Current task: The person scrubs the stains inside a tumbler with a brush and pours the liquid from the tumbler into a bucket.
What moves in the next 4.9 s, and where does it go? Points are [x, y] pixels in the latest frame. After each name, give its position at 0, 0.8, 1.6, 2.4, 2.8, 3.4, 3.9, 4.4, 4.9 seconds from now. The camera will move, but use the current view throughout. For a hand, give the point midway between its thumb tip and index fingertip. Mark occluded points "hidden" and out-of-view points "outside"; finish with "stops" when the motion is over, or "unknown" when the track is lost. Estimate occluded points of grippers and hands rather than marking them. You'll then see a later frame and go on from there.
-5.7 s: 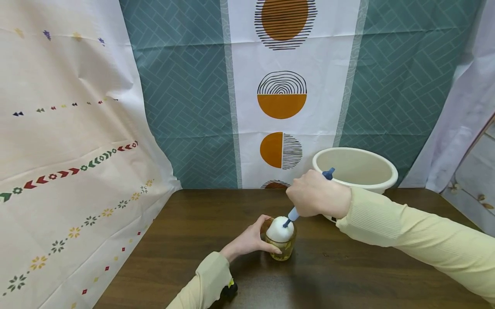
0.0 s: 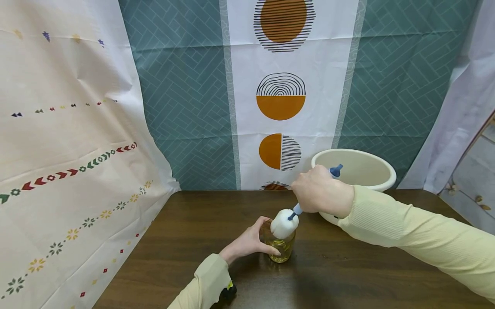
blue-handled sponge brush: [301, 206] [301, 211] [296, 215] [294, 219] [295, 219] [296, 218] [296, 219] [295, 219] [295, 214]
right hand: [305, 197] [304, 200] [300, 205] [298, 210] [298, 209] [299, 210] [298, 209] [298, 209] [299, 205]

